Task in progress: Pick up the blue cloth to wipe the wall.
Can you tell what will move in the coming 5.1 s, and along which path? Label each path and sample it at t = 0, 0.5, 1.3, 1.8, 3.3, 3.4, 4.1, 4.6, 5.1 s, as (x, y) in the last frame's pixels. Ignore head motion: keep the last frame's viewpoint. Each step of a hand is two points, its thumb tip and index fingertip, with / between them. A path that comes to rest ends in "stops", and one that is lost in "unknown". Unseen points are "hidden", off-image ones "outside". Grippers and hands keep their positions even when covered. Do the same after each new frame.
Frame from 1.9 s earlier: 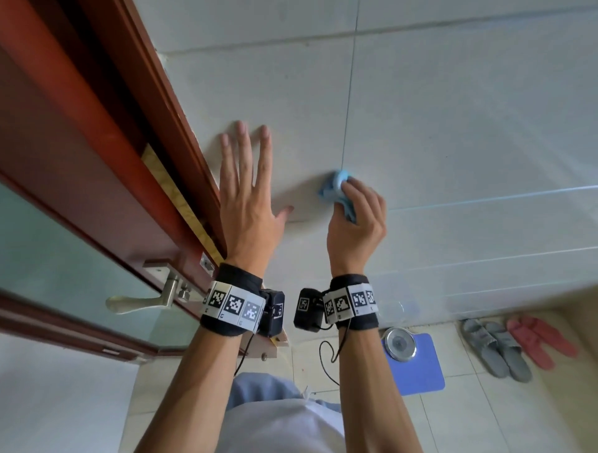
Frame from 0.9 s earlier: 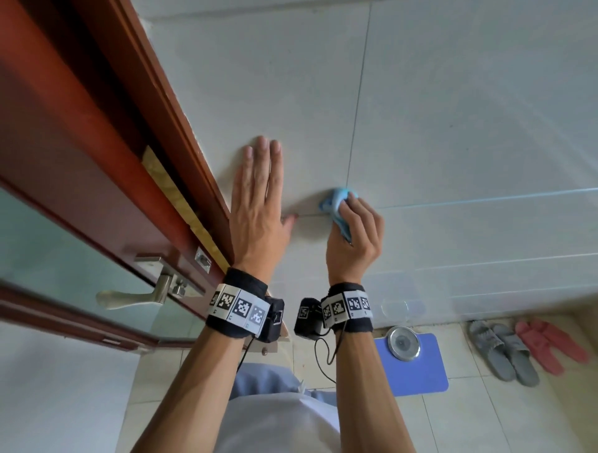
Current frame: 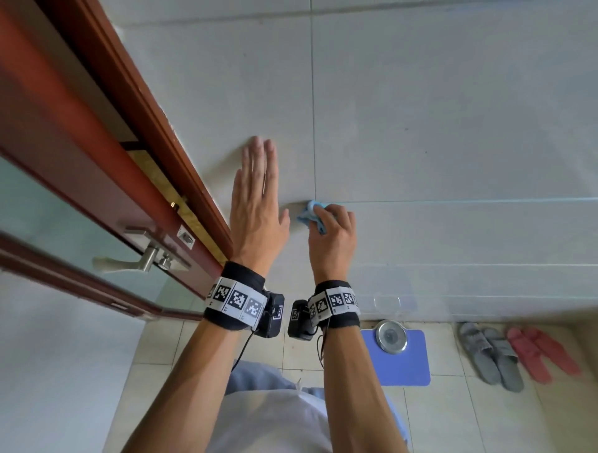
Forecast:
blue cloth: (313, 214) (389, 208) (315, 214) (351, 216) (319, 212) (323, 209) (351, 23) (405, 19) (447, 30)
left hand: (285, 209)/(262, 146) (310, 206)/(266, 147) (285, 202)/(267, 146) (293, 204)/(268, 148) (285, 205)/(270, 147) (281, 198)/(270, 147) (294, 93)/outside (291, 96)/outside (313, 84)/outside
right hand: (314, 225)/(313, 210) (386, 212)/(392, 205) (315, 223)/(314, 214) (348, 227)/(348, 210) (322, 227)/(314, 216) (329, 216)/(320, 208) (370, 51)/(354, 19) (426, 50)/(418, 4) (465, 55)/(453, 13)

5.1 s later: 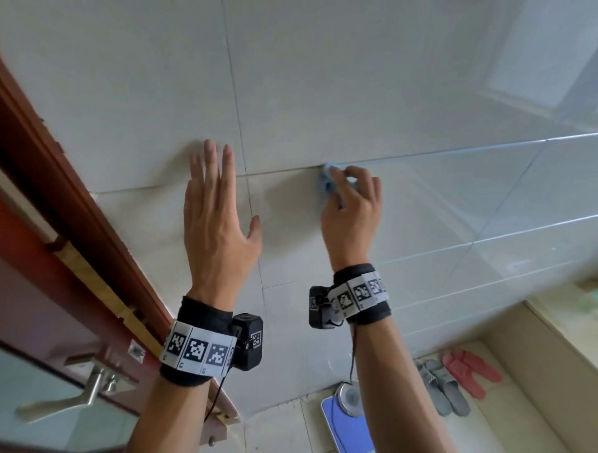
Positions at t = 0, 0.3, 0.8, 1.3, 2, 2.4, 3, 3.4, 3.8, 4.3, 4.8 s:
blue cloth: (330, 178) (329, 178) (356, 179) (375, 171) (413, 167) (423, 166) (463, 162) (485, 160) (496, 157) (515, 156) (542, 149)
left hand: (254, 216)/(217, 152) (293, 206)/(273, 127) (317, 211)/(305, 127) (320, 209)/(309, 131) (380, 188)/(395, 102) (388, 186)/(404, 100) (380, 194)/(403, 106) (396, 189)/(407, 105) (424, 182)/(444, 101) (473, 172)/(513, 92) (474, 178)/(512, 95)
right hand: (343, 191)/(331, 171) (340, 196)/(324, 177) (372, 193)/(353, 179) (391, 180)/(377, 162) (425, 176)/(414, 159) (440, 174)/(423, 161) (467, 173)/(462, 153) (489, 172)/(486, 152) (502, 168)/(497, 149) (520, 165)/(517, 147) (546, 159)/(543, 145)

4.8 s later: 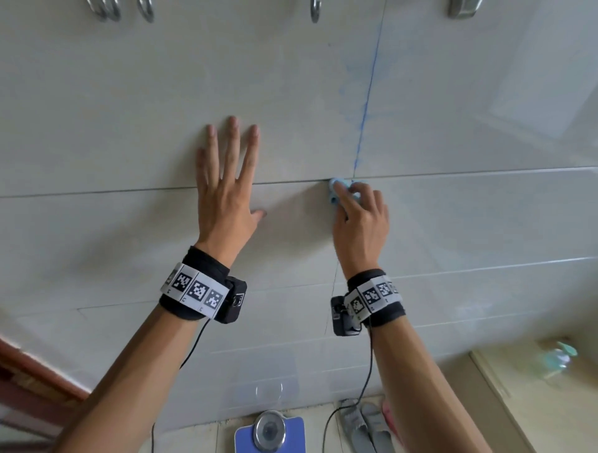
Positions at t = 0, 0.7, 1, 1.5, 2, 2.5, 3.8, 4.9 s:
blue cloth: (339, 191) (377, 216) (367, 215) (334, 262) (362, 254) (450, 16) (355, 35) (417, 41)
left hand: (264, 216)/(248, 131) (359, 256)/(344, 225) (336, 241)/(336, 239) (316, 246)/(322, 256) (320, 227)/(336, 236) (303, 141)/(254, 17) (295, 139)/(252, 11) (308, 147)/(263, 21)
right hand: (347, 202)/(338, 186) (389, 189)/(386, 171) (391, 209)/(400, 169) (333, 285)/(344, 238) (356, 263)/(375, 239) (433, 45)/outside (384, 48)/(368, 20) (437, 67)/(426, 38)

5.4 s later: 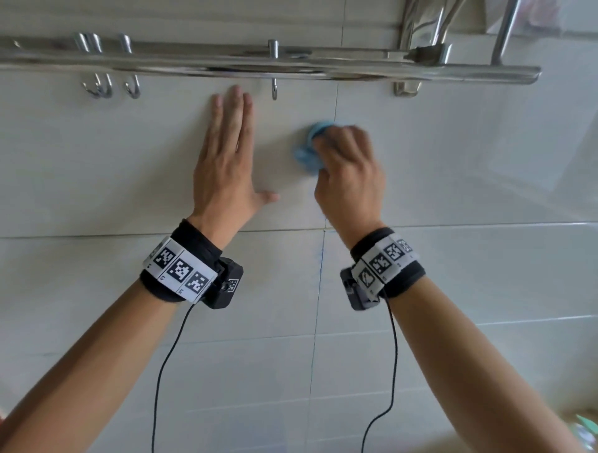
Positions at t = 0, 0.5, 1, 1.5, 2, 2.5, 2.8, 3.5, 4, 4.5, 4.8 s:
blue cloth: (313, 148) (302, 162) (355, 141) (364, 145) (351, 153) (344, 150) (320, 205) (317, 159) (278, 236) (338, 227) (379, 245)
left hand: (278, 198)/(236, 99) (274, 200)/(239, 104) (273, 204)/(243, 111) (275, 205)/(245, 113) (276, 207)/(247, 117) (277, 209)/(249, 120) (279, 209)/(251, 122) (269, 209)/(252, 127) (226, 219)/(235, 161) (230, 235)/(237, 181) (243, 251)/(238, 194)
right hand: (336, 162)/(320, 144) (323, 175)/(310, 161) (368, 157)/(360, 142) (379, 164)/(365, 146) (369, 170)/(354, 152) (362, 170)/(348, 152) (336, 217)/(322, 203) (334, 177)/(320, 160) (293, 249)/(279, 236) (338, 223)/(351, 214) (379, 237)/(396, 232)

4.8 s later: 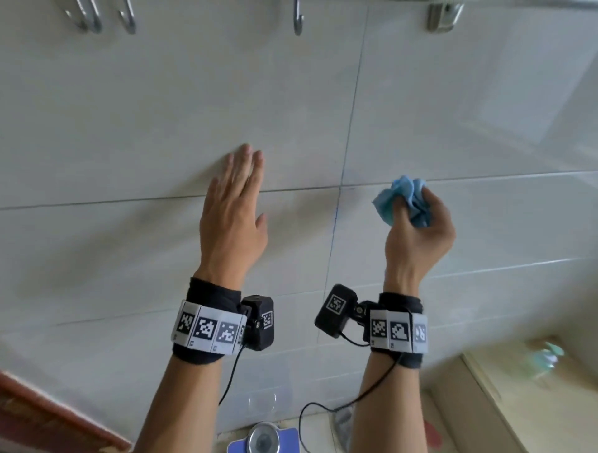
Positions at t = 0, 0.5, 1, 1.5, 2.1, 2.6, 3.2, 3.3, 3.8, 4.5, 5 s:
blue cloth: (402, 201) (404, 84) (534, 46) outside outside outside outside outside outside outside outside
left hand: (260, 213)/(254, 151) (279, 194)/(264, 138) (418, 132)/(427, 77) (525, 102)/(555, 34) outside outside outside outside outside (502, 88)/(523, 29) (489, 96)/(515, 32)
right hand: (402, 193)/(419, 187) (398, 98)/(418, 74) (531, 60)/(555, 29) outside outside outside outside outside outside outside (582, 6)/outside

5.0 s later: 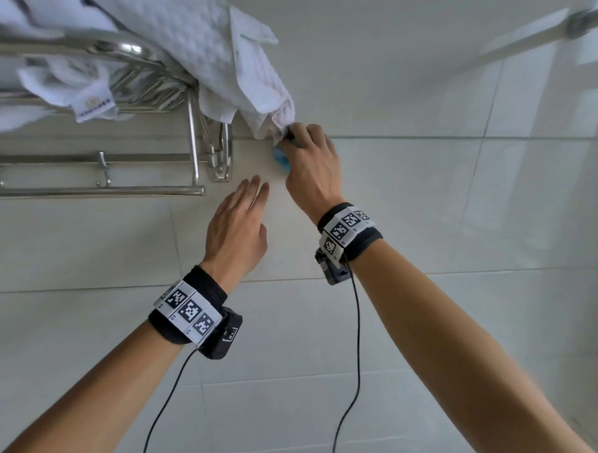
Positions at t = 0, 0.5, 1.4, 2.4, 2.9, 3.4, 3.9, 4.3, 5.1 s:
blue cloth: (282, 155) (414, 151) (179, 215) (177, 280) (185, 274) (216, 283) (214, 298) (168, 299) (201, 305)
left hand: (253, 223)/(261, 184) (304, 226)/(311, 191) (101, 265)/(108, 215) (109, 267)/(119, 221) (120, 279)/(128, 230) (121, 289)/(134, 240) (110, 298)/(126, 255) (94, 314)/(109, 270) (128, 327)/(84, 294)
right hand: (305, 168)/(287, 153) (427, 158)/(415, 143) (191, 222)/(183, 206) (189, 289)/(171, 284) (200, 281)/(184, 273) (224, 291)/(215, 275) (218, 306)/(214, 290) (173, 308)/(166, 292) (201, 310)/(208, 289)

